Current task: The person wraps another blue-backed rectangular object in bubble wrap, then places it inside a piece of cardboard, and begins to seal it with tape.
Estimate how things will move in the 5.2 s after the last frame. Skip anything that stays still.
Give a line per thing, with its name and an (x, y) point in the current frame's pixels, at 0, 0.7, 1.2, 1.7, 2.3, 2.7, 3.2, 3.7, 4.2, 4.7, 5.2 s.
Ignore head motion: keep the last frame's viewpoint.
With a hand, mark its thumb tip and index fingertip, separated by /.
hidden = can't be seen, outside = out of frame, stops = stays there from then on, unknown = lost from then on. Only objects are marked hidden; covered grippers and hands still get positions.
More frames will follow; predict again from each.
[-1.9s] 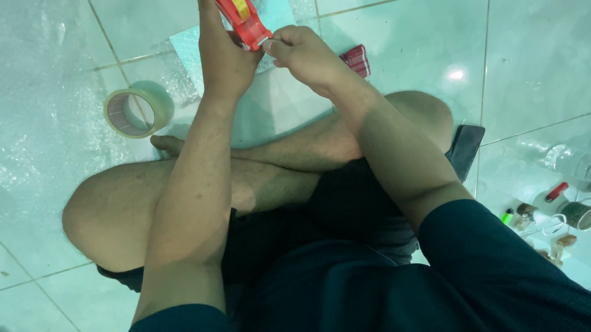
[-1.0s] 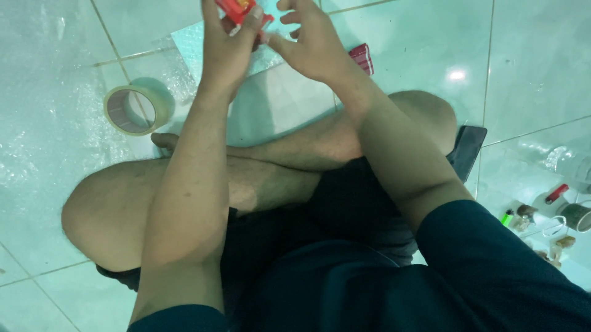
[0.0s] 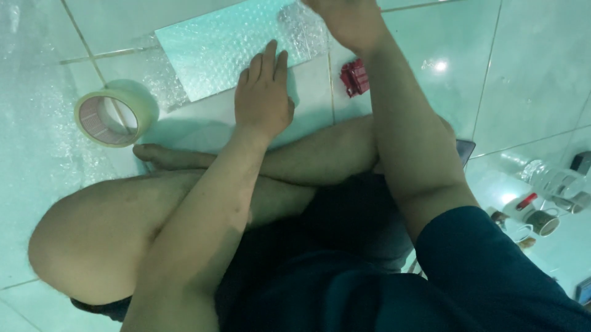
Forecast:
red tape dispenser: hidden (364, 7) (364, 7) (364, 7) (364, 7) (359, 4) (353, 1) (301, 64) (278, 61) (282, 54) (287, 55)
left hand: (287, 99)/(283, 52) (281, 100)/(287, 56) (274, 92)/(288, 53) (269, 95)/(287, 52) (274, 97)/(288, 54) (270, 92)/(284, 57) (275, 92)/(278, 51) (310, 97)/(275, 36) (303, 85)/(247, 24) (304, 79)/(262, 26) (308, 86)/(270, 24)
right hand: outside (288, 14)/(285, 19) (287, 19)/(288, 25) (282, 26)/(279, 13) (274, 21)/(288, 7) unknown

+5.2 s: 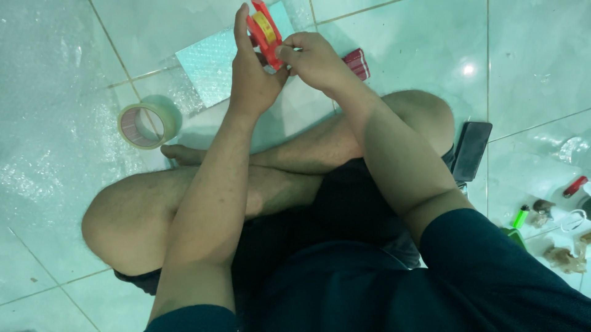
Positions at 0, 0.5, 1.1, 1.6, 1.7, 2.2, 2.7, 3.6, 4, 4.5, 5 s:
red tape dispenser: (265, 32) (260, 38) (262, 38) (259, 37) (255, 36) (251, 37) (252, 36) (271, 46) (334, 30) (330, 33) (324, 38)
bubble-wrapped blue rectangular object: (226, 60) (226, 60) (226, 60) (226, 60) (226, 60) (226, 60) (226, 60) (226, 60) (241, 62) (243, 61) (228, 83)
left hand: (291, 62)/(246, 7) (287, 60)/(241, 9) (285, 63)/(250, 13) (277, 61)/(248, 13) (274, 62)/(244, 14) (272, 57)/(246, 20) (271, 56)/(246, 18) (262, 34)/(244, 14) (208, 91)/(162, 47) (211, 88)/(166, 45) (206, 76)/(195, 55)
right hand: (277, 48)/(277, 61) (274, 49)/(273, 59) (275, 48)/(277, 58) (274, 50)/(276, 59) (271, 51)/(271, 60) (270, 55)/(278, 63) (269, 53)/(279, 63) (266, 64)/(276, 46) (339, 32)/(346, 18) (308, 32)/(324, 30) (214, 63)/(211, 71)

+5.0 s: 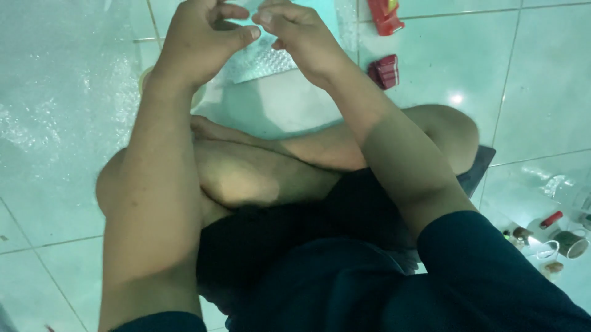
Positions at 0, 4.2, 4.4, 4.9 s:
right hand: (264, 16)/(256, 26) (263, 39)/(256, 10) (268, 42)/(257, 10) (266, 44)/(259, 15)

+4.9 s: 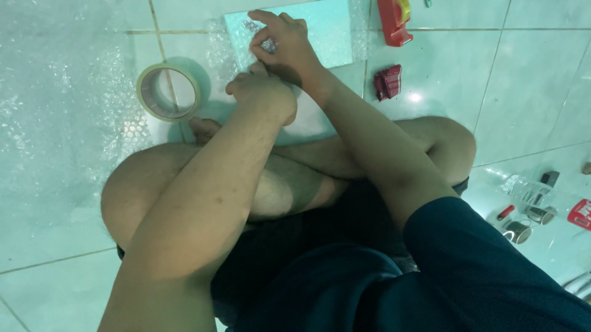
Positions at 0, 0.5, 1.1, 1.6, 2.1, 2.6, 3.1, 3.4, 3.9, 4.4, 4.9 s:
bubble-wrapped blue rectangular object: (291, 39) (291, 39) (313, 54) (312, 62) (320, 73) (365, 105) (374, 93) (391, 93) (394, 97) (396, 100) (406, 97)
left hand: (278, 121)/(267, 76) (275, 119)/(268, 86) (249, 66)/(245, 64) (262, 66)/(259, 23) (286, 85)/(276, 71) (375, 67)/(344, 44) (358, 62)/(340, 66) (372, 63)/(354, 53) (370, 71)/(353, 77) (372, 74)/(355, 81) (384, 86)/(371, 83)
right hand: (254, 47)/(249, 18) (251, 47)/outside (267, 55)/(267, 4) (357, 71)/(353, 76) (362, 45)/(365, 41) (377, 64)/(365, 55) (381, 59)/(373, 56) (419, 59)/(400, 50) (424, 62)/(433, 39) (434, 62)/(428, 45) (444, 63)/(429, 56)

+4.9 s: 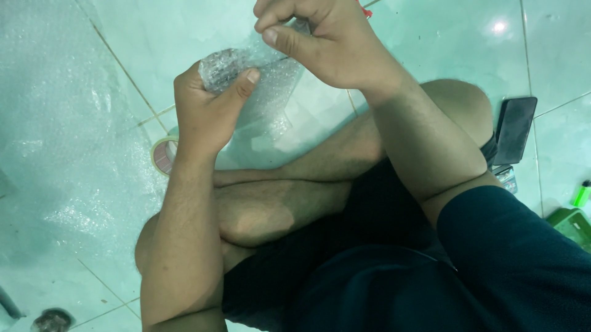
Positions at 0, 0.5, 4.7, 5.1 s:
bubble-wrapped blue rectangular object: (261, 74) (256, 74) (219, 75) (231, 76)
left hand: (256, 70)/(251, 71) (250, 64)/(246, 76) (190, 34)/(190, 47) (196, 28)/(198, 29)

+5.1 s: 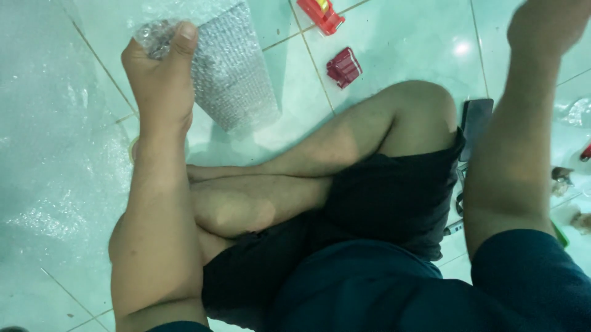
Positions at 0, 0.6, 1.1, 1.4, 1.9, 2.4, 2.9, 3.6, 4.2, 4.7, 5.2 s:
red tape dispenser: (320, 12) (320, 12) (320, 12) (320, 12) (320, 12) (320, 12) (230, 35) (174, 41) (163, 38) (162, 32) (164, 30)
bubble-wrapped blue rectangular object: (224, 65) (217, 76) (214, 68) (205, 62) (216, 69) (216, 72) (211, 91) stops
left hand: (188, 25)/(188, 28) (197, 35)/(198, 34) (203, 67)/(199, 58) (185, 59)/(180, 67) (201, 63)/(165, 26) (203, 69)/(176, 42) (247, 76)/(199, 22) (227, 62)/(186, 7) (210, 58)/(186, 22) (214, 57)/(180, 15) (213, 53)/(177, 13)

